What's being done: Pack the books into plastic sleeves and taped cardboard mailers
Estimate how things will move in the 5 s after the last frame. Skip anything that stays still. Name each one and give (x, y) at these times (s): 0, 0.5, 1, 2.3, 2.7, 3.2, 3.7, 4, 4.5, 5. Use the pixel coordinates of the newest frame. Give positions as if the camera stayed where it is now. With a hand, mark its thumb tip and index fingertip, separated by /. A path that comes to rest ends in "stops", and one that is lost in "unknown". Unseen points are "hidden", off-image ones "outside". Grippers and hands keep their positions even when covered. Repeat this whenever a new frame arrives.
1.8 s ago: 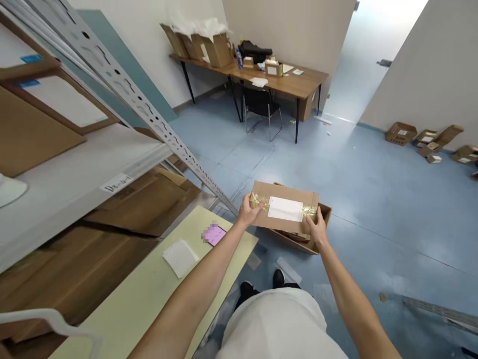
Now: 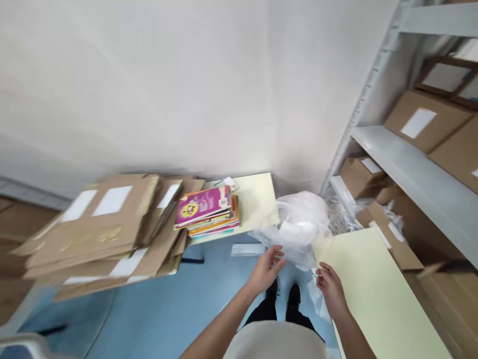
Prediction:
purple cartoon book: (202, 205) (202, 205) (201, 207) (228, 212) (294, 221) (352, 276) (384, 329) (401, 342) (421, 357) outside
left hand: (286, 259)/(283, 250) (197, 245)/(195, 238) (180, 220)/(180, 217) (210, 223)/(210, 219) (262, 215)/(274, 219) (327, 276)/(347, 268) (351, 297)/(371, 309) (371, 305)/(371, 304) (383, 315)/(377, 312) (401, 349)/(391, 344)
right hand: (320, 266)/(318, 264) (241, 232)/(243, 226) (213, 210)/(222, 205) (236, 216)/(247, 215) (295, 242)/(297, 238) (333, 320)/(338, 304) outside/(418, 352) outside outside outside

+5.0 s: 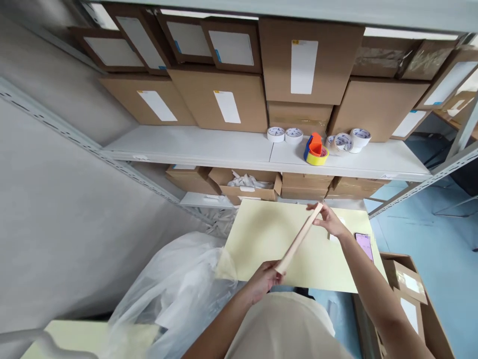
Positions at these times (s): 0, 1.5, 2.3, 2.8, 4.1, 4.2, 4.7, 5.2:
purple cartoon book: (300, 238) (303, 239) (313, 244) (310, 243) (286, 249) (285, 249) (266, 233) (255, 225)
left hand: (284, 266)/(284, 267) (277, 259)/(279, 252) (311, 264)/(308, 258) (300, 246)/(297, 244) (272, 259)/(273, 248) (271, 259)/(271, 248) (253, 244)/(252, 236) (240, 238)/(238, 229)
right hand: (312, 222)/(312, 210) (322, 215)/(324, 210) (335, 216)/(329, 215) (315, 217)/(313, 214) unknown

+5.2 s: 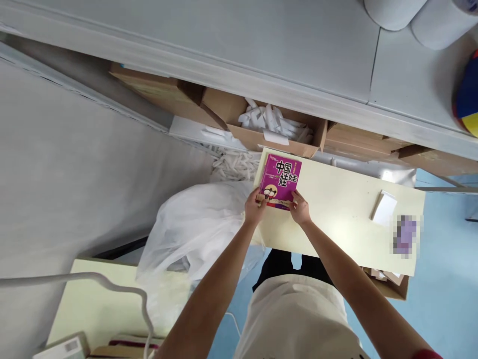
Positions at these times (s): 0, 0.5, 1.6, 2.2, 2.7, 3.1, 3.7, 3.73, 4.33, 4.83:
orange and blue tape dispenser: (468, 95) (468, 95) outside (365, 220) (360, 214) (364, 217) stops
translucent white wrapping sheet: hidden hidden hidden hidden hidden hidden hidden hidden (144, 322) (132, 314)
left hand: (263, 199)/(260, 187) (272, 200)/(272, 190) outside (371, 229)/(366, 221) (357, 227)/(351, 220) (317, 264)/(309, 252) (196, 280)/(196, 269) (197, 280)/(198, 270) (116, 333)/(132, 319) (59, 342)/(84, 322)
right hand: (288, 203)/(288, 190) (301, 206)/(304, 191) unknown

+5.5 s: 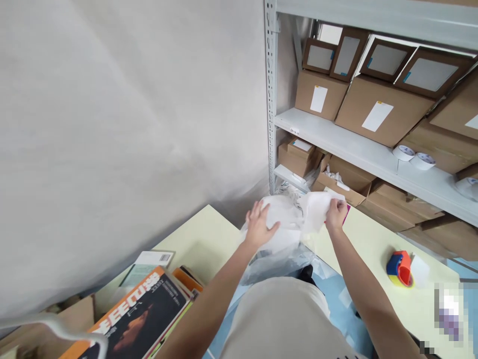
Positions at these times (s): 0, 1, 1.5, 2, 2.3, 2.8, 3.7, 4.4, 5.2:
purple cartoon book: (347, 209) (347, 209) (347, 209) (347, 209) (347, 209) (347, 209) (334, 210) (361, 216) (364, 264)
translucent white wrapping sheet: (310, 211) (351, 247) (364, 230) (356, 239) (342, 236) (339, 245) (336, 241) stops
left hand: (276, 225)/(271, 207) (338, 214)/(330, 214) (337, 198)/(334, 200) (319, 202)/(312, 205) (316, 206)/(307, 197) (325, 249)/(325, 231) unknown
right hand: (333, 198)/(333, 201) (376, 245)/(381, 239) (398, 243)/(395, 248) (392, 255)/(398, 264) (373, 251)/(372, 253) (356, 252)/(358, 243) (338, 223)/(338, 219) (369, 231)/(370, 231) (374, 282)/(373, 278)

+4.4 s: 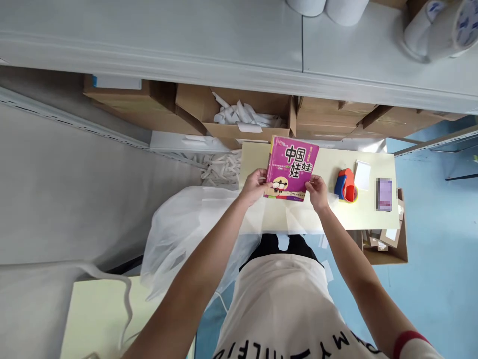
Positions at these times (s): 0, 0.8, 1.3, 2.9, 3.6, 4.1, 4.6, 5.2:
purple cartoon book: (291, 170) (316, 209) (317, 209) (303, 199) (309, 199) (308, 204) (290, 200) (299, 197)
translucent white wrapping sheet: (280, 215) (280, 215) (280, 215) (277, 201) (288, 199) (294, 203) (284, 203) (294, 199)
left hand: (274, 185)/(270, 176) (298, 217)/(298, 207) (299, 218)/(300, 205) unknown
right hand: (305, 183)/(308, 179) (325, 215)/(324, 211) (323, 211)/(323, 206) (302, 204)/(294, 199) (316, 211)/(315, 203) (304, 214)/(305, 199) (298, 211)/(304, 200) (304, 206)/(304, 200)

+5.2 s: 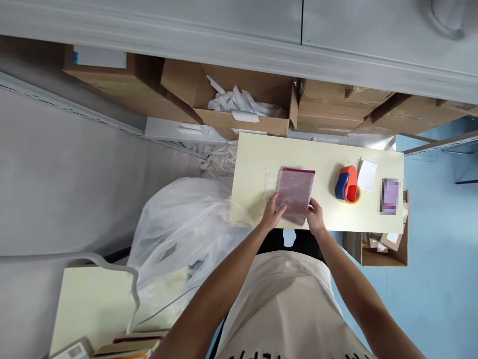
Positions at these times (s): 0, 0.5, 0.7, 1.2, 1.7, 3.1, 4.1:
purple cartoon book: (294, 195) (272, 185) (270, 185) (258, 159) (257, 159) (268, 165) (268, 165)
translucent white wrapping sheet: (290, 197) (272, 188) (270, 188) (258, 162) (257, 162) (268, 170) (268, 170)
left hand: (286, 204)/(281, 192) (255, 188)/(259, 184) (253, 187)/(251, 185) (248, 168)/(241, 164) unknown
right hand: (301, 205)/(302, 198) (271, 203)/(281, 186) (275, 202)/(283, 191) (265, 179)/(271, 168) (266, 187)/(274, 171) outside outside

